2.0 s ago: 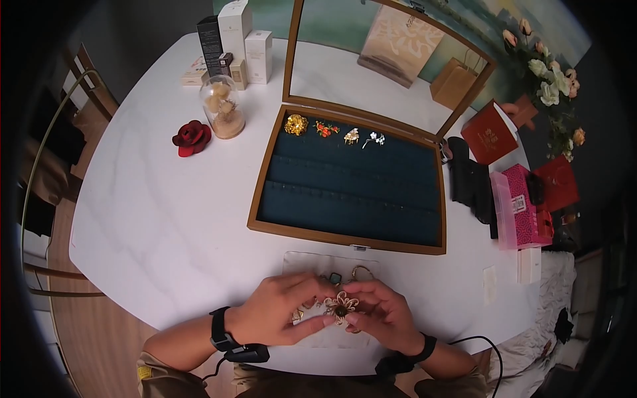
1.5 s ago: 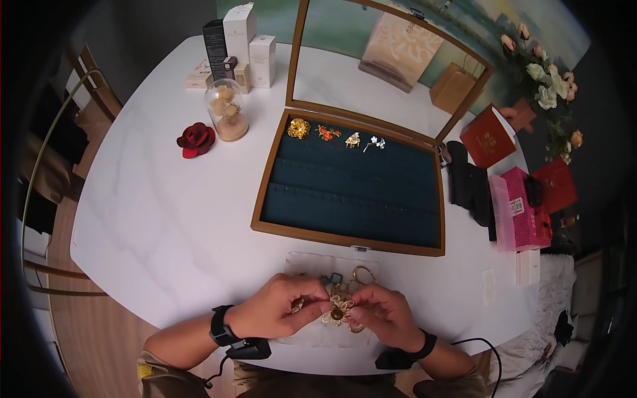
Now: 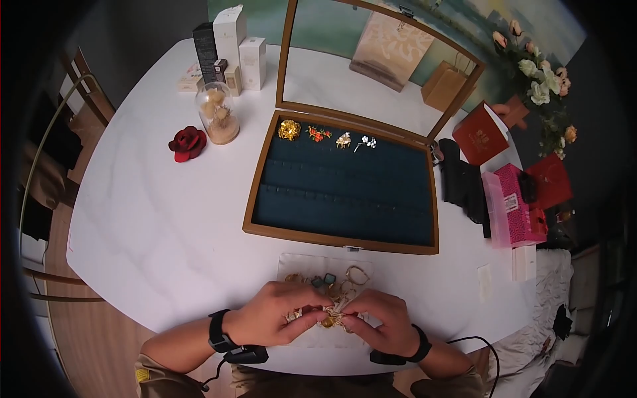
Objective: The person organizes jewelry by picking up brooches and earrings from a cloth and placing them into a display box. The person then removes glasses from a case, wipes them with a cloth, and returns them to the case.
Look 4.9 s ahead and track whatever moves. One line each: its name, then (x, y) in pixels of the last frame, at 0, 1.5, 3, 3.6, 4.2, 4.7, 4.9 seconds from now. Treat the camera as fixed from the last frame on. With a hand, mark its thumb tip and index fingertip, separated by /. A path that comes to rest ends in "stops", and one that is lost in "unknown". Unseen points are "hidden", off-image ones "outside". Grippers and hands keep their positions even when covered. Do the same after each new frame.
gold flower brooch with amber center: (332, 316) (336, 314) (398, 152) stops
left hand: (324, 318)/(329, 307) (324, 323)/(322, 318) (314, 293)/(313, 288) stops
right hand: (344, 321)/(346, 313) (353, 320)/(353, 316) (406, 144)/(405, 143) (403, 143)/(404, 142) (410, 143)/(409, 141) (397, 159)/(404, 148) (396, 156)/(404, 146)

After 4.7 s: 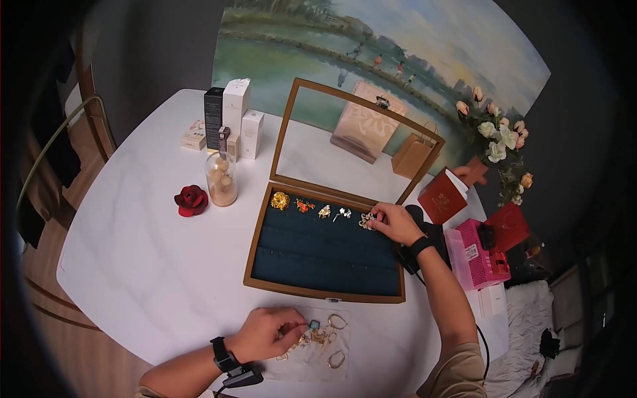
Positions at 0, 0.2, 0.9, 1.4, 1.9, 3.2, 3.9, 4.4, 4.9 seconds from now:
left hand: (302, 330)/(302, 327) (303, 330)/(302, 327) (284, 306)/(275, 323) (283, 317)/(288, 314) (281, 317)/(285, 314) (288, 323)/(283, 318) (286, 325)/(284, 319) (287, 322)/(282, 317) (279, 323)/(289, 317)
right hand: (369, 225)/(374, 216) (368, 224)/(375, 214) (377, 257)/(375, 252) (360, 336)/(361, 326) (350, 342)/(354, 334) (355, 328)/(355, 318) (353, 322)/(356, 321) (358, 317)/(360, 315) (352, 331)/(353, 326)

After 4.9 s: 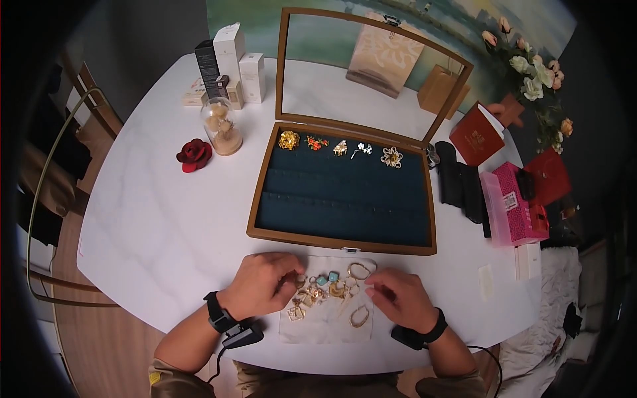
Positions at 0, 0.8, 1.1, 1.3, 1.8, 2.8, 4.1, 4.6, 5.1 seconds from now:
gold crescent hoop earring: (337, 290) (337, 290) (337, 290) (336, 291) (340, 297) (341, 320) (343, 313) (352, 256) (286, 154)
left hand: (285, 280)/(297, 273) (302, 291)/(296, 273) (301, 288)/(294, 274) (297, 282)/(294, 274) (286, 272)/(296, 264) (312, 291)/(314, 282) (294, 289)/(293, 268) (295, 277)/(293, 266) (290, 271)/(292, 263)
right hand: (371, 290)/(373, 283) (357, 302)/(359, 288) (339, 303)/(352, 286) (333, 302)/(348, 286) (342, 305)/(348, 291) (345, 329)/(347, 314) (347, 323)/(348, 305) (352, 268)/(354, 244) (289, 163)/(294, 147)

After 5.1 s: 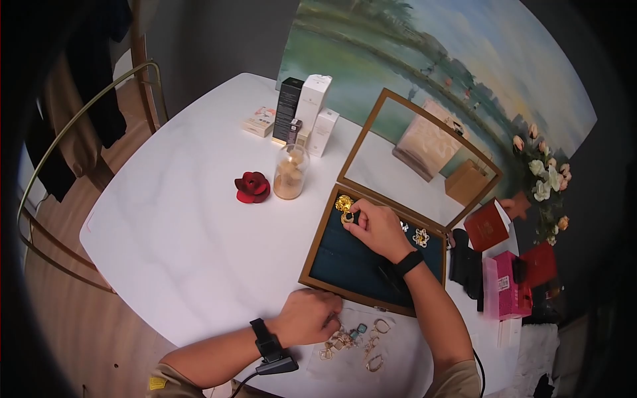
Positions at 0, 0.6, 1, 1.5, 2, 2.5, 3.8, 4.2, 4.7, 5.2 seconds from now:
gold crescent hoop earring: (333, 323) (333, 323) (333, 323) (333, 323) (338, 316) (349, 313) (356, 312) (363, 284) (359, 225) (358, 226)
left hand: (332, 318)/(335, 312) (334, 318)/(335, 312) (330, 324)/(335, 311) (328, 333)/(339, 314) (335, 328)/(338, 310) (348, 323)/(353, 305) (347, 317)/(347, 317) (346, 309)/(344, 308) stops
right hand: (348, 227)/(355, 214) (339, 226)/(345, 214) (349, 228)/(357, 215) (362, 333)/(364, 315) (352, 329)/(357, 319) (354, 319)/(354, 322) (354, 321)/(363, 304) (362, 296)/(369, 277) (358, 233)/(362, 221) (357, 235)/(362, 222)

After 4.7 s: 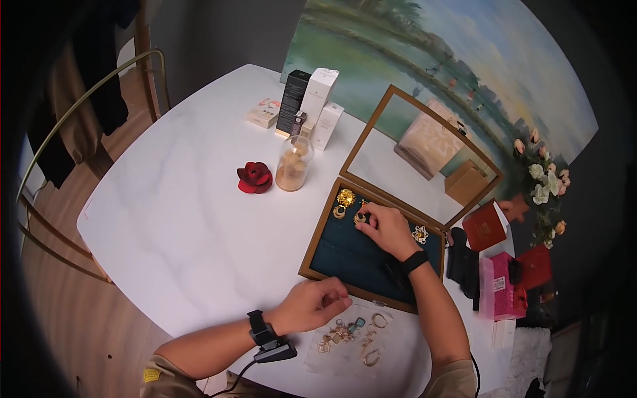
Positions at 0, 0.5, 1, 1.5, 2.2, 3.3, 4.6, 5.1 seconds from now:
left hand: (347, 303)/(342, 299) (347, 303)/(341, 300) (341, 306)/(341, 301) (330, 318)/(343, 312) (350, 330)/(359, 317) (341, 321)/(353, 316) (364, 344)/(367, 338) (368, 352)/(366, 349)
right hand: (359, 227)/(364, 215) (358, 229)/(363, 216) (390, 250)/(389, 240) (411, 338)/(401, 324) (401, 342)/(393, 332) (383, 359)/(387, 352) (396, 348)/(392, 347) (388, 353)/(382, 345)

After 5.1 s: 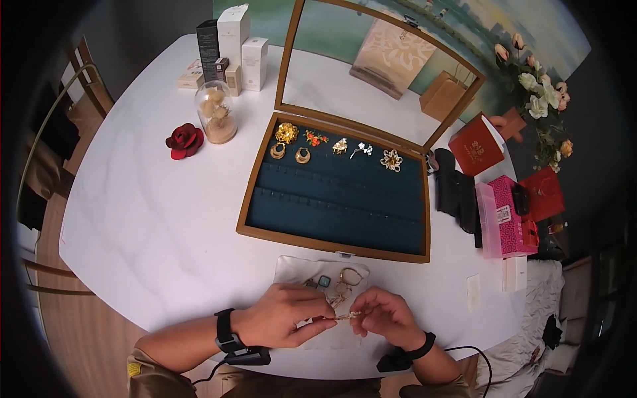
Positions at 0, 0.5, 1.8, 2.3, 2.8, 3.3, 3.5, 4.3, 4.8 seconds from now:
thin oval gold hoop earring: (348, 316) (339, 321) (343, 314) (332, 313) (341, 198) (329, 163) stops
left hand: (330, 323)/(327, 321) (326, 315)/(328, 313) (327, 312)/(326, 309) (328, 312)/(324, 309) (303, 280)/(295, 286) (296, 285)/(299, 284) (299, 285)/(300, 284) (302, 288)/(305, 285) (305, 282)/(307, 285)
right hand: (361, 321)/(352, 311) (349, 338)/(347, 330) (349, 323)/(351, 310) (339, 313)/(342, 310) (347, 198)/(356, 210) (335, 162)/(342, 170) (335, 164)/(343, 170) (337, 160)/(351, 170) (359, 270)/(374, 274)

